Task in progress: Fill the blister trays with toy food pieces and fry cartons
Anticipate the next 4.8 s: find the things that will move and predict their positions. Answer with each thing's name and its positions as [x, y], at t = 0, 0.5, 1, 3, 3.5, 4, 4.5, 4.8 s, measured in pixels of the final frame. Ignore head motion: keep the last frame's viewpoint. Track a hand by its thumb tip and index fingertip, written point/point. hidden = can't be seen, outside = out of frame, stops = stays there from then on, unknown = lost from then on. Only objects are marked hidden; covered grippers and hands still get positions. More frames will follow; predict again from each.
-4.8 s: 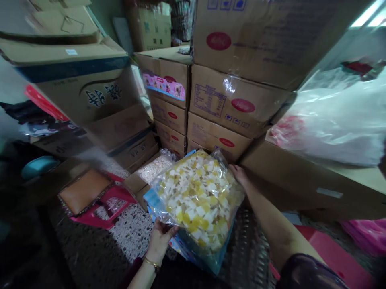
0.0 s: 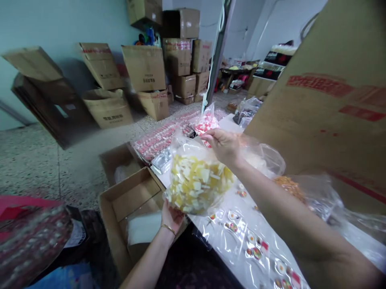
clear bag of yellow and white toy pieces: [196, 181] [178, 163] [184, 160] hidden hidden hidden hidden hidden
left hand: [169, 198]/[177, 196] [174, 182]/[176, 180] [175, 172]/[160, 156] unknown
right hand: [201, 135]/[200, 139] [179, 138]/[181, 142] [189, 151]/[191, 154] unknown

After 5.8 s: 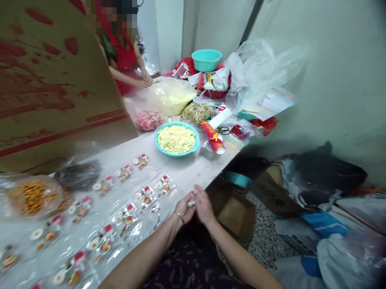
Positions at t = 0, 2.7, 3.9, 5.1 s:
black-handled scissors: [221, 130] outside hidden hidden
right hand: [194, 199]/[192, 190] outside unknown

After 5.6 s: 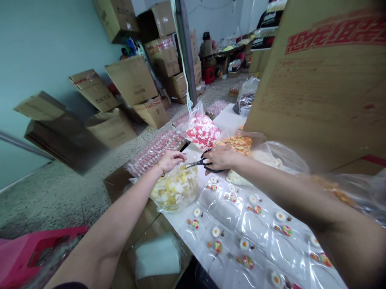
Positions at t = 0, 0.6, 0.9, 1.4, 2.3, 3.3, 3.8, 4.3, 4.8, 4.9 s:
clear bag of yellow and white toy pieces: [175, 187] [175, 187] [174, 186] [173, 191] [172, 190] [167, 189] [165, 191] [160, 197] stops
black-handled scissors: [201, 161] [194, 162] [210, 158] [187, 166] [190, 168] [187, 174] [186, 174] [173, 180] [171, 182] [169, 183]
left hand: [183, 160]/[186, 160] [183, 167]/[179, 160] [175, 164]/[175, 166] [178, 166]/[176, 170] [177, 165]/[176, 169] [176, 167]/[175, 169] [163, 176]/[160, 177] [168, 178]/[166, 179] [150, 178]/[150, 179] [152, 177]/[152, 179]
right hand: [206, 170]/[209, 159] [196, 163]/[198, 159] [211, 164]/[215, 157] [190, 173]/[192, 164] [195, 179]/[196, 164] [189, 183]/[194, 171] [187, 183]/[193, 172] [172, 192]/[177, 179] [171, 196]/[177, 179] [168, 198]/[176, 181]

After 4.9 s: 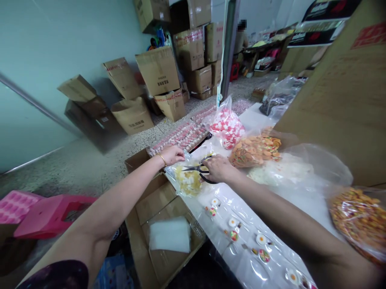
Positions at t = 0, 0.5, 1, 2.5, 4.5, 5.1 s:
clear bag of yellow and white toy pieces: [188, 177] [187, 179] [198, 179] [199, 172] [194, 175] [191, 180]
black-handled scissors: [199, 168] [199, 171] [226, 161] [205, 154] [211, 157] [193, 159]
left hand: [184, 160]/[184, 162] [187, 160]/[187, 163] [211, 163]/[204, 152] [204, 147]/[200, 149] [184, 156]/[184, 158] [188, 161]/[189, 163]
right hand: [199, 180]/[205, 167] [200, 178]/[207, 171] [230, 171]/[234, 160] [205, 161]/[206, 154] [216, 167]/[216, 155] [196, 164]/[199, 161]

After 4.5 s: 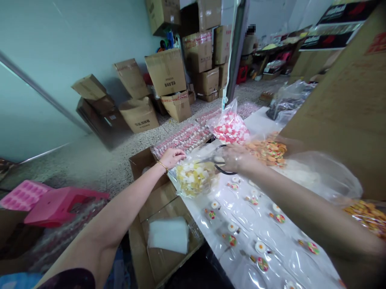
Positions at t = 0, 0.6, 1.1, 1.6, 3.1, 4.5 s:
black-handled scissors: [213, 159] [195, 160] [204, 162] [215, 165] hidden [214, 186]
left hand: [185, 156]/[186, 158] [189, 161]/[191, 163] [187, 159]/[187, 160] [187, 158]/[187, 159] [182, 167]/[183, 167] [175, 195]/[183, 192]
right hand: [217, 169]/[218, 158] [197, 165]/[201, 163] unknown

